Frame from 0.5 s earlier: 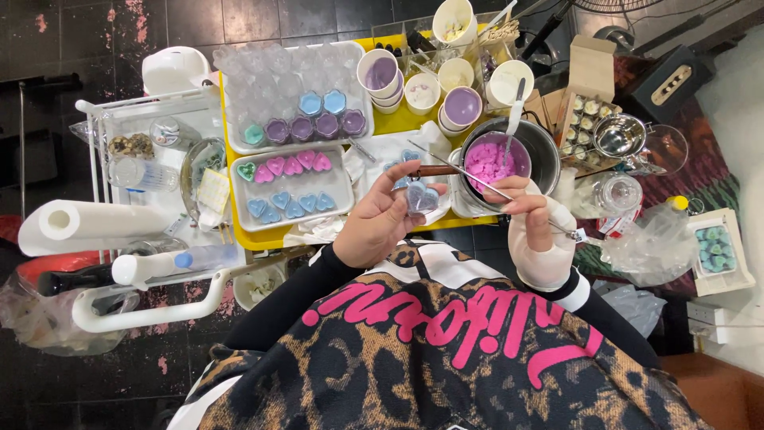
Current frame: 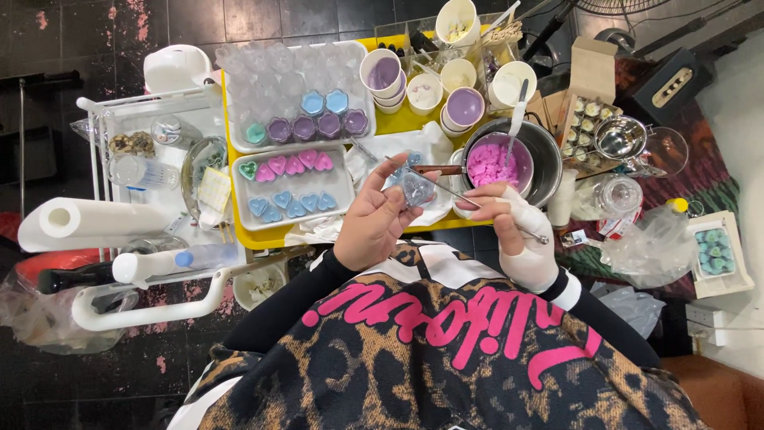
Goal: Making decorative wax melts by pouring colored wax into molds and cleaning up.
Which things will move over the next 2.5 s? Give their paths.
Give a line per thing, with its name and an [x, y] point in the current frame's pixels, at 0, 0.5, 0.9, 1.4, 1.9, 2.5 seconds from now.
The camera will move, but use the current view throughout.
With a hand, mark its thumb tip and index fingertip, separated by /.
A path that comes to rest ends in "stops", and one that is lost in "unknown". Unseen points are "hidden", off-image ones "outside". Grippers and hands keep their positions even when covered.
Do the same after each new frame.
thin metal stirring rod: [466, 198] [473, 201] [463, 190] [428, 167] [434, 162] [424, 158]
clear heart-shaped container with blue wax: [417, 190] [415, 190] [418, 213] [410, 210] [418, 208] [408, 206]
small blue wax heart: [326, 202] [326, 202] [326, 202] [326, 202] [329, 203] [343, 192]
left hand: [398, 192]/[404, 156] [397, 192]/[398, 162] [397, 209]/[402, 170] [357, 212]/[353, 188] [334, 215]/[327, 190] [350, 204]/[343, 180]
right hand: [499, 217]/[475, 220] [487, 222]/[467, 221] [455, 225]/[463, 207] [419, 232]/[445, 203] [425, 230]/[454, 202] [417, 227]/[446, 198]

